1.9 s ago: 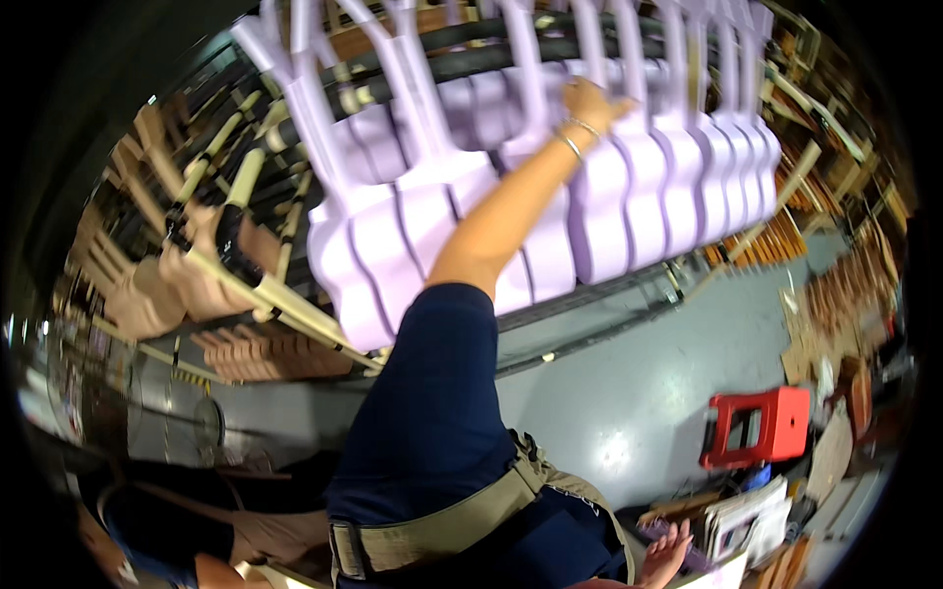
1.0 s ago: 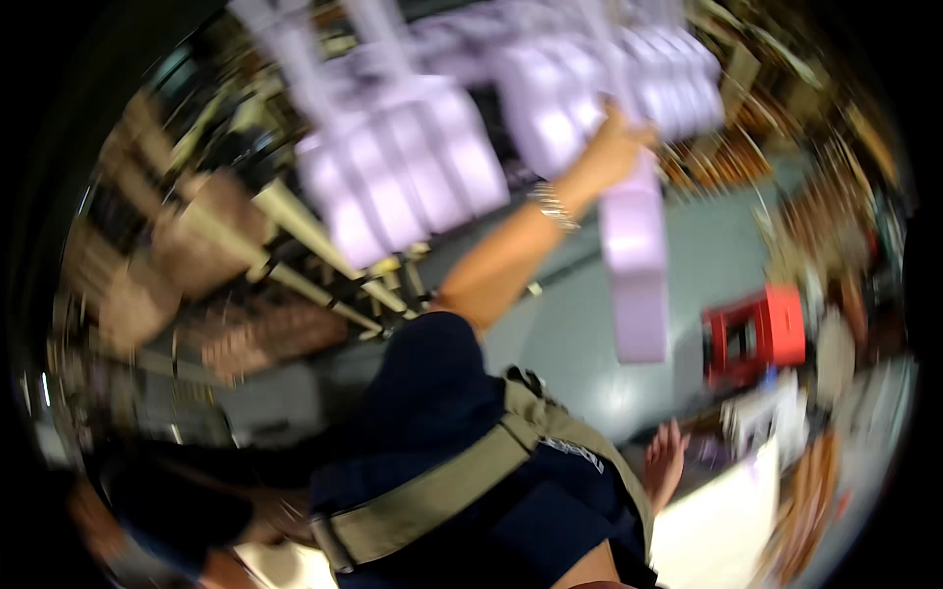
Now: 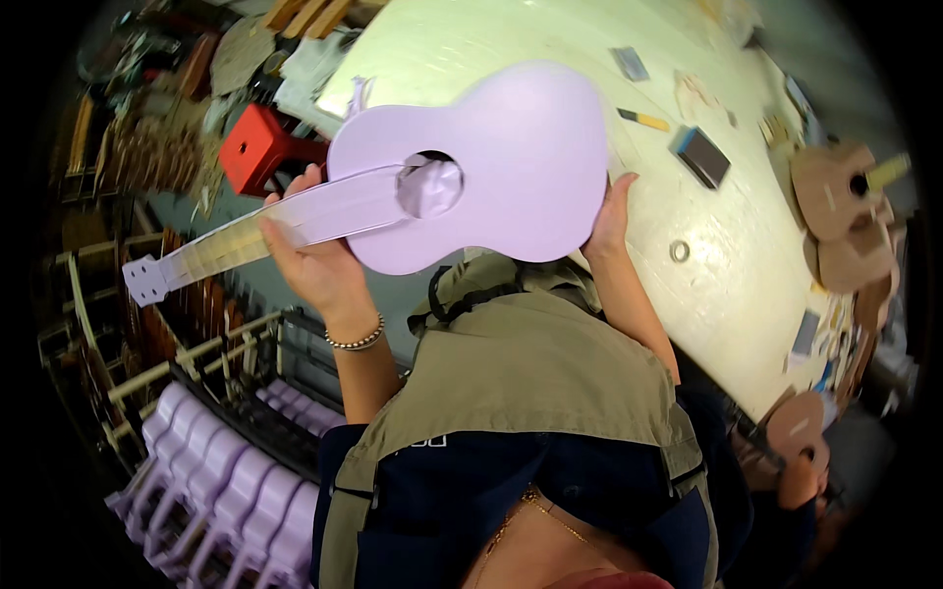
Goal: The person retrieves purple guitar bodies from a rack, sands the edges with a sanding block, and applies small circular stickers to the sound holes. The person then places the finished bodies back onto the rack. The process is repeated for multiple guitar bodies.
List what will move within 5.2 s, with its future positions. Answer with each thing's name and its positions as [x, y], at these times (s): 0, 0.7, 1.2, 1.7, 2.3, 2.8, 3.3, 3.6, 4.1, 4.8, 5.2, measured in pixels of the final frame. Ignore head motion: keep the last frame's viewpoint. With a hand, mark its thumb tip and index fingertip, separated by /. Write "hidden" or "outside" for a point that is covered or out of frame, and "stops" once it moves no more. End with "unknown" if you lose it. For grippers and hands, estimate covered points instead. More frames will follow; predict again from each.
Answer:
purple ukulele: [494, 169] [558, 168] [570, 187] [541, 193] [468, 192] [454, 210] [475, 187] [505, 179] [552, 157] [522, 139] [599, 191]
left hand: [261, 223]/[277, 190] [345, 108]/[372, 83] [406, 184]/[416, 62] [341, 191]/[364, 82] [317, 165]/[339, 155] [372, 187]/[389, 178] [318, 134]/[305, 115] [362, 115]/[334, 83] [502, 104]/[491, 34] [349, 82]/[371, 76] [608, 104]/[598, 61]
right hand: [636, 170]/[580, 148] [687, 221]/[639, 185] [628, 221]/[641, 187] [621, 214]/[629, 183] [553, 236]/[608, 158] [529, 236]/[544, 167] [550, 222]/[617, 158] [577, 222]/[642, 158] [580, 204]/[639, 146] [653, 223]/[613, 189] [605, 253]/[601, 234]

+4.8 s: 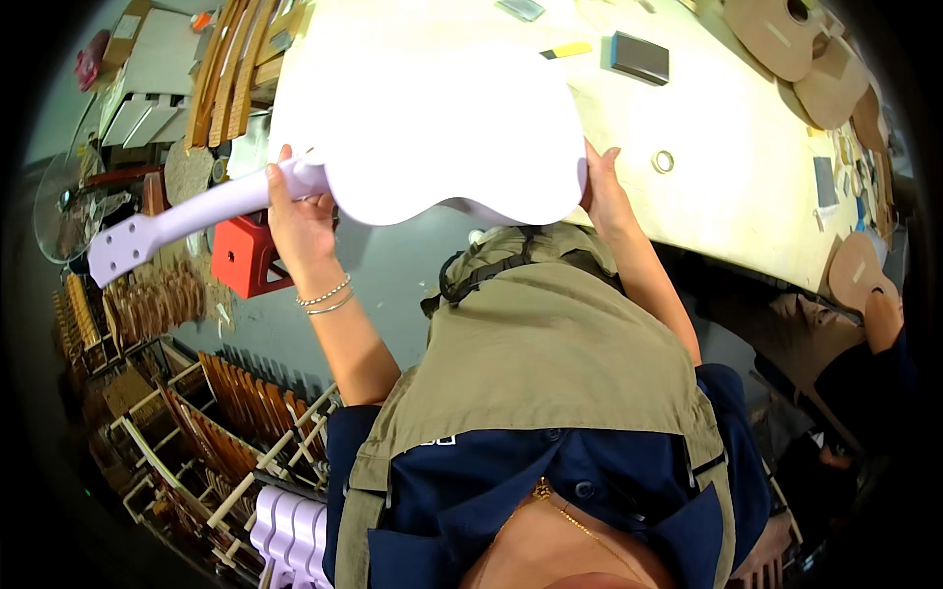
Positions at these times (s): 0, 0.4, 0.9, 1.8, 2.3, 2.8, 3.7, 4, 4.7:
purple ukulele: [449, 133] [541, 144] [669, 185] [748, 209] [679, 145] [702, 153] [692, 150] [697, 151] [681, 137]
small roll of masking tape: [663, 161] [663, 161] hidden hidden [678, 155] [784, 150] [795, 148] [817, 120] hidden
small strip of masking tape: hidden hidden hidden hidden hidden hidden [762, 131] [759, 118] [694, 126]
left hand: [270, 167]/[290, 149] [459, 64]/[433, 29] [778, 163]/[775, 102] [774, 134]/[774, 91] [716, 57]/outside [759, 124]/[801, 116] [741, 117]/[742, 101] [759, 109]/[770, 88] [718, 72]/[767, 60]
right hand: [618, 146]/[567, 132] [590, 198]/[579, 180] [599, 212]/[600, 190] [626, 220]/[620, 219] [669, 160]/[675, 160] [754, 169]/[767, 156] [790, 153]/[801, 119] [760, 128]/[754, 117] [665, 81]/[684, 55]

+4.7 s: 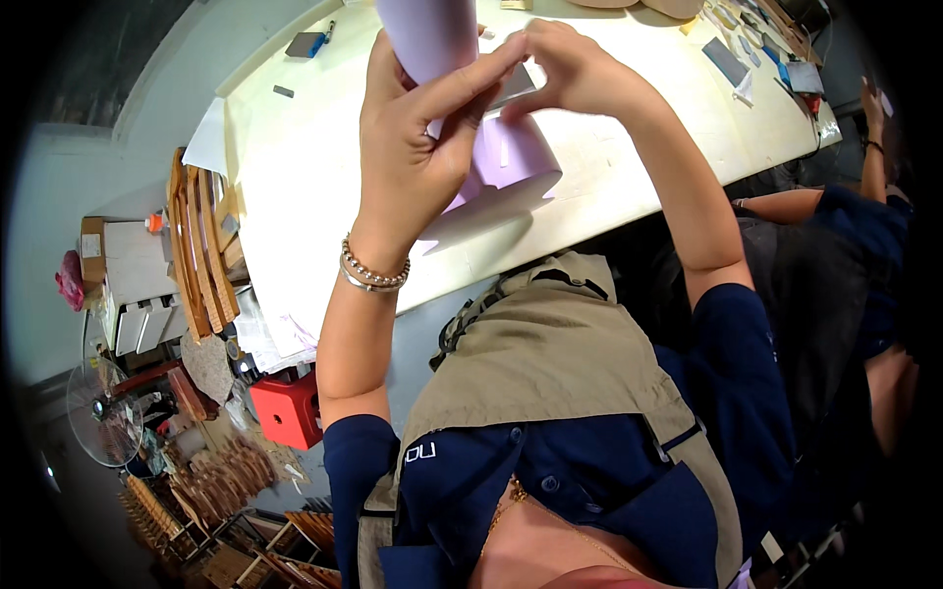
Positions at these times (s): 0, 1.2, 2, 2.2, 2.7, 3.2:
purple ukulele: [498, 169] [448, 202] [480, 192] [485, 192] [488, 192] [423, 192]
left hand: [497, 93]/[519, 48] [253, 235]/[290, 189] [303, 218]/[343, 170] [301, 204]/[314, 161] [285, 204]/[310, 166] [257, 162]/[252, 135]
right hand: [512, 104]/[515, 69] [571, 177]/[537, 177] [581, 176]/[553, 162] [591, 167]/[555, 157] [584, 154]/[541, 153] [540, 180]/[506, 207]

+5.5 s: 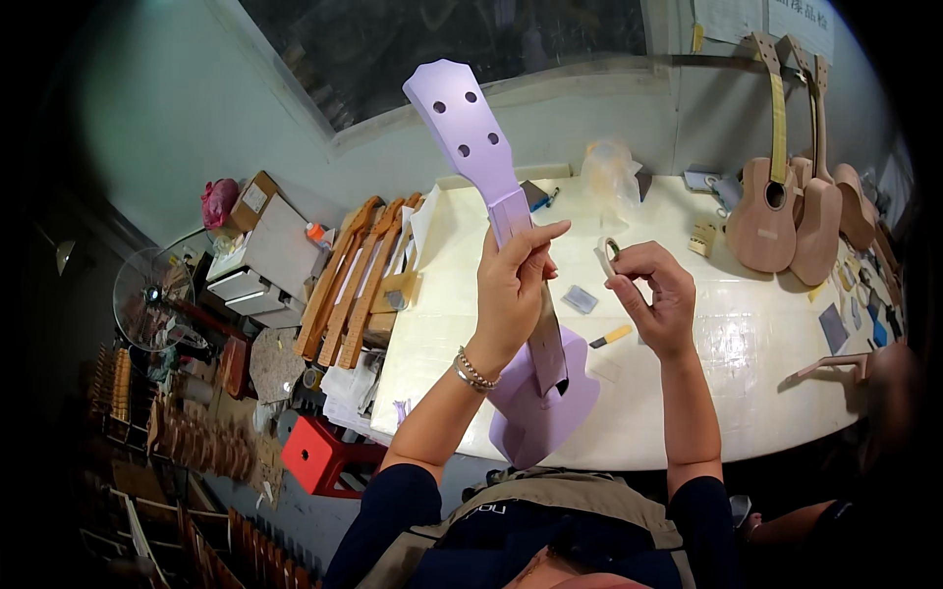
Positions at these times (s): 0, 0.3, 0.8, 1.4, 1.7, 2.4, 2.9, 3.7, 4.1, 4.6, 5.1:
purple ukulele: [542, 395] [547, 392] [542, 405] [542, 411] [542, 413] [543, 422] [565, 400] outside outside hidden hidden
small roll of masking tape: [609, 256] [590, 258] [601, 276] [602, 287] [629, 237] [597, 108] hidden hidden hidden hidden hidden
small strip of masking tape: hidden hidden hidden [565, 276] [584, 258] [495, 154] hidden hidden hidden hidden hidden
left hand: [544, 246]/[560, 224] [560, 264]/[554, 234] [570, 278]/[564, 272] [555, 279]/[541, 272] [558, 278]/[552, 241] [560, 287]/[580, 242] [592, 299]/[586, 270] outside outside outside outside
right hand: [614, 276]/[620, 270] [594, 277]/[600, 269] [593, 268]/[595, 262] [616, 266]/[614, 242] [596, 266]/[603, 259] [554, 130]/[584, 117] [648, 374]/[661, 357] outside unknown

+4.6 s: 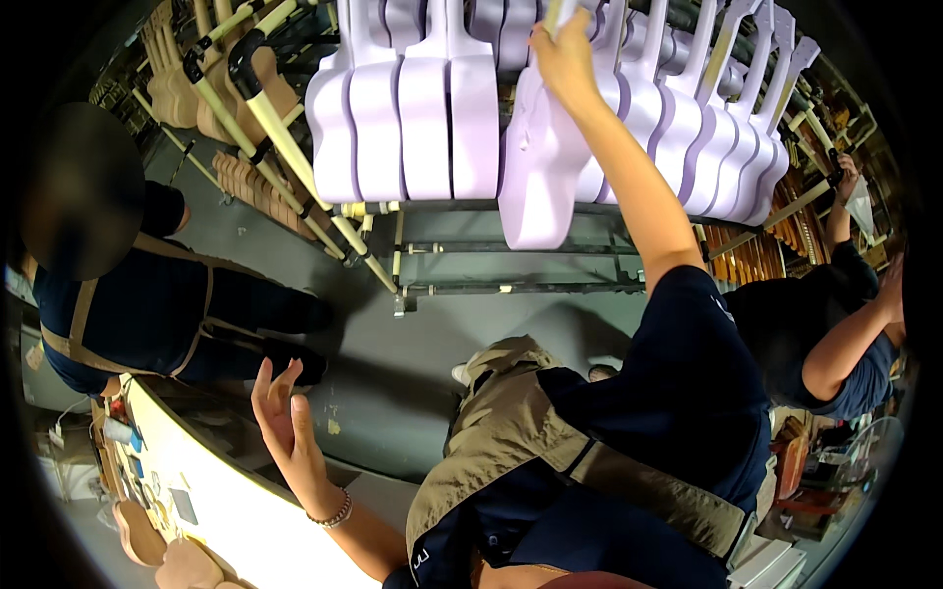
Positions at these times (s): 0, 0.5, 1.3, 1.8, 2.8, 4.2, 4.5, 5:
purple ukulele: [542, 162] [532, 131] [583, 145] hidden hidden hidden hidden hidden
purple ukulele: [474, 125] [474, 125] [489, 224] [398, 507] [438, 549] [435, 559] [429, 559] [452, 560]
left hand: [299, 395]/[270, 364] [298, 382]/[274, 358] [335, 474]/[297, 451] outside outside outside outside outside
right hand: [537, 28]/[563, 10] [507, 12]/outside [429, 116]/[479, 45] [357, 555]/[326, 564] [345, 555]/[384, 557] [337, 559]/[374, 560] [390, 547]/[383, 553] [407, 556]/[389, 568]

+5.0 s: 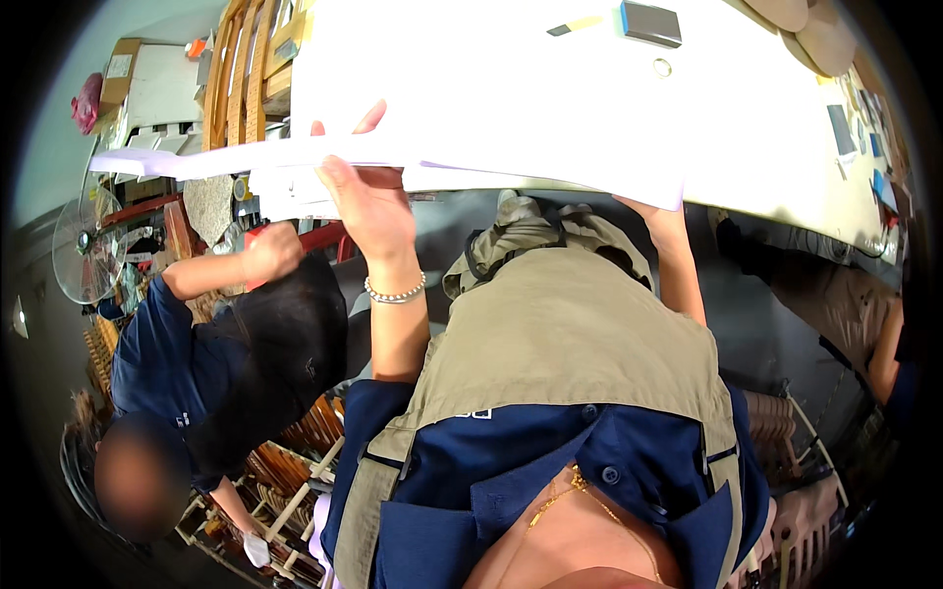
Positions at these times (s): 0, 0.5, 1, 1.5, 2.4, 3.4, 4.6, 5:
purple ukulele: [545, 155] [506, 139] [527, 114] [545, 133] [572, 90] [607, 143] [628, 146] [628, 139]
left hand: [320, 161]/[326, 117] [311, 134]/[331, 121] [314, 110]/[330, 94] [336, 79]/[320, 62] [400, 6]/outside [422, 72]/[439, 48] [412, 74]/[422, 20] [401, 77]/[421, 24]
right hand: [615, 188]/[634, 148] [607, 215]/[684, 96] [653, 192]/[660, 106] [611, 177]/[675, 114] [697, 156]/[686, 129] [672, 197]/[670, 169] [706, 178]/[676, 150] [701, 168]/[671, 140]

